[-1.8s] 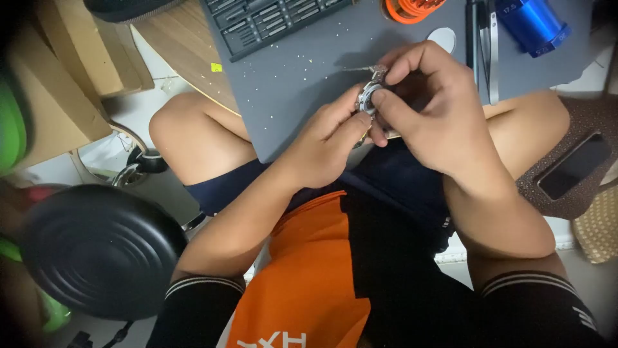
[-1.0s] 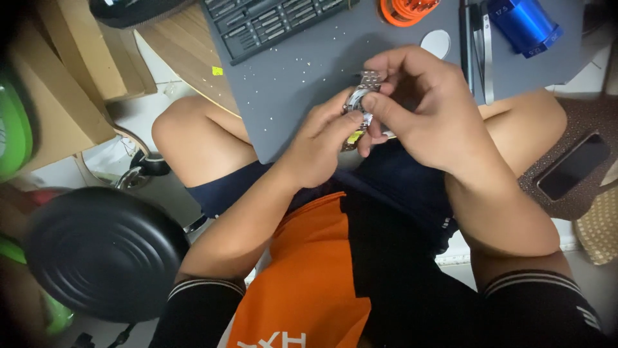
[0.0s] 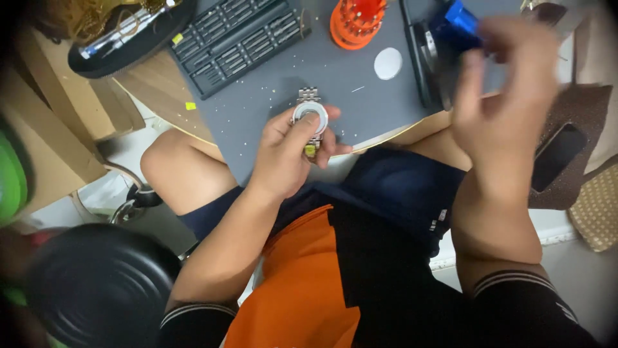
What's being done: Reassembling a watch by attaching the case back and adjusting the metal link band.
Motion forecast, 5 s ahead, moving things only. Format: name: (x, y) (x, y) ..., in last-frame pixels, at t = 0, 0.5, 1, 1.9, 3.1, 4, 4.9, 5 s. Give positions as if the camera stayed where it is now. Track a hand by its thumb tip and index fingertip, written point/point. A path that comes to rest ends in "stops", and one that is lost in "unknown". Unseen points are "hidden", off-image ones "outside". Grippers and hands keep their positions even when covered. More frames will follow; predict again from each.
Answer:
round metal watch case back: (388, 64) (383, 66) (394, 102) (363, 127) (372, 138) (370, 118) (406, 99) (406, 100)
left hand: (314, 118)/(334, 113) (309, 121)/(337, 106) stops
right hand: (474, 59)/(481, 25) (390, 74)/(374, 44) (386, 108)/(393, 100) (366, 135)/(381, 120) (358, 142)/(381, 136) (357, 132)/(361, 111) (419, 115)/(395, 67) (418, 116)/(400, 69)

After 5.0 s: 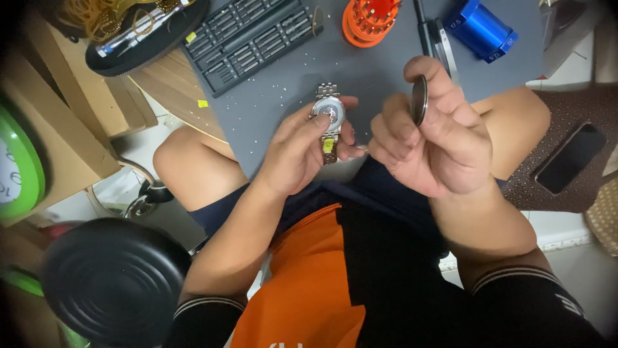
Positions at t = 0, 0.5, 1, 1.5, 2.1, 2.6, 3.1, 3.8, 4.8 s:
silver wristwatch with metal link band: (328, 114) (321, 118) (309, 129) (339, 133) (324, 149) (323, 140) (326, 144) (326, 132) (335, 128)
round metal watch case back: (419, 100) (379, 126) (355, 149) (367, 166) (382, 166) (382, 155) (382, 154) (375, 153) (367, 126)
left hand: (324, 117)/(352, 102) (324, 126)/(345, 102) (344, 162)/(339, 105) (356, 163)/(373, 118) (365, 186)/(355, 123) (355, 175)/(354, 115) (363, 180)/(358, 118) (364, 164)/(357, 108) (343, 157)/(356, 96)
right hand: (433, 116)/(415, 68) (387, 133)/(410, 114) (363, 153)/(372, 155) (374, 179)/(445, 133) (393, 173)/(427, 131) (394, 160)/(415, 122) (383, 158)/(388, 127) (373, 166)/(372, 145) (376, 140)/(381, 130)

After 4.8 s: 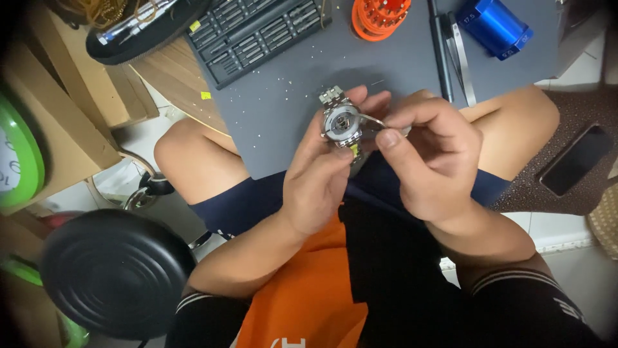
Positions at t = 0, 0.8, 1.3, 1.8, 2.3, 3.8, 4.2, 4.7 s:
silver wristwatch with metal link band: (342, 124) (345, 125) (353, 125) (358, 129) (366, 135) (363, 144) stops
round metal watch case back: (375, 122) (349, 133) (356, 130) (358, 132) (366, 138) (364, 148) stops
left hand: (349, 154)/(364, 90) (351, 152)/(366, 94) (354, 136)/(377, 101) (359, 142)/(384, 106) (356, 145)/(366, 128) (368, 155)/(372, 124) (368, 152)/(376, 136) (367, 150)/(374, 139)
right hand: (383, 137)/(390, 126) (366, 142)/(369, 140) (369, 137)/(380, 132) (373, 142)/(371, 137) (379, 149)/(378, 141) (374, 155)/(382, 157) (372, 157)/(381, 155) (370, 161)/(378, 156)

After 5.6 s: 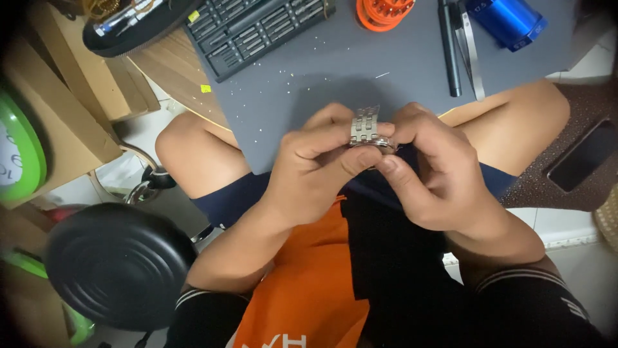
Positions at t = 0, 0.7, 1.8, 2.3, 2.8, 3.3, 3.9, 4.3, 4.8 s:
silver wristwatch with metal link band: (372, 143) (368, 142) (359, 137) (367, 131) (383, 126) stops
round metal watch case back: (373, 148) (369, 146) (360, 142) (368, 135) (383, 126) stops
left hand: (374, 157)/(383, 129) (370, 147)/(384, 134) (359, 142)/(374, 131) (374, 139)/(381, 127) (359, 142)/(368, 149) (371, 142)/(378, 124) (368, 139)/(376, 121) (372, 138)/(381, 112) (369, 127)/(377, 117)
right hand: (379, 162)/(379, 145) (377, 157)/(386, 156) (369, 147)/(382, 151) (381, 142)/(388, 147) (401, 124)/(402, 141) (402, 133)/(395, 139) (399, 129)/(393, 131) (397, 127)/(398, 134) (394, 129)/(399, 135)

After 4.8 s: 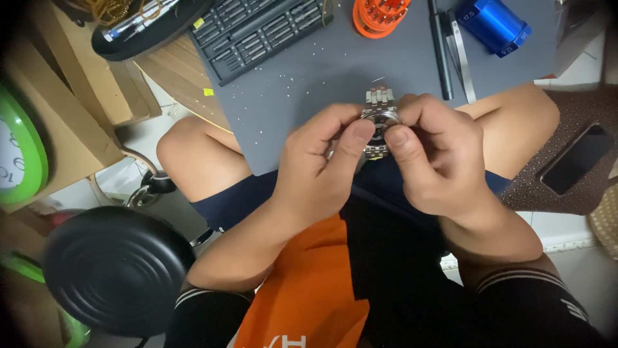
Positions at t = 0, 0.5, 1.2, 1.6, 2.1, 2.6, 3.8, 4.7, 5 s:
silver wristwatch with metal link band: (380, 127) (383, 125) (378, 135) (378, 135) (370, 127) (365, 114) (343, 110) (333, 114) (334, 116)
round metal watch case back: (380, 128) (383, 128) (379, 138) (378, 138) (370, 129) (365, 114) (343, 110) (333, 114) (334, 116)
left hand: (366, 131)/(373, 121) (377, 141)/(376, 131) (380, 153)/(376, 146) (382, 144)/(369, 158) (370, 129)/(365, 149) (357, 107)/(356, 138) (337, 116)/(341, 89) (320, 115)/(312, 104) (335, 132)/(328, 112)
right hand: (390, 133)/(395, 138) (398, 126)/(396, 140) (401, 128)/(401, 151) (401, 117)/(394, 157) (395, 108)/(392, 147) (385, 93)/(385, 139) (353, 101)/(365, 135) (339, 106)/(367, 108) (340, 109)/(365, 109)

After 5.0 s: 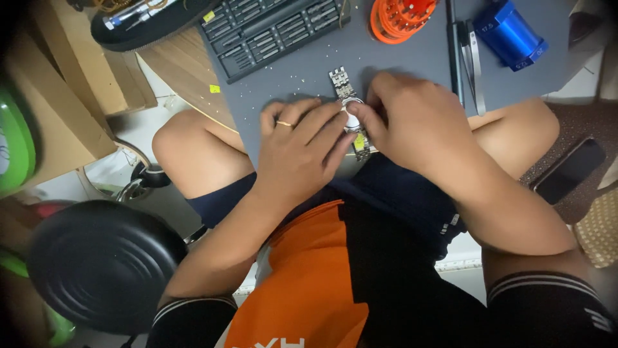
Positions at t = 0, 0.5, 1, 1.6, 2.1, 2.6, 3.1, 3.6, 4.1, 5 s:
silver wristwatch with metal link band: (351, 115) (352, 111) (350, 111) (353, 113) (354, 115) (357, 109) (358, 109) (355, 101) (357, 107) (358, 115)
blue cylindrical metal watch tool: (510, 36) (510, 36) (505, 25) (539, 38) (387, 116) (366, 125) (366, 127) (356, 121) (364, 115) (377, 105)
left hand: (353, 131)/(347, 110) (355, 130)/(362, 105) (349, 128)/(355, 108) (353, 132)/(353, 106) (361, 135)/(336, 81) (366, 138)/(344, 82) (361, 136)/(349, 84) (357, 135)/(347, 82) (355, 132)/(360, 101) (373, 124)/(366, 84)
right hand: (356, 108)/(381, 109) (493, 66)/(515, 58) (516, 47)/outside (537, 59)/(574, 25) (375, 128)/(383, 91) (360, 136)/(353, 107) (363, 133)/(363, 112) (363, 129)/(357, 107) (341, 136)/(336, 73) unknown

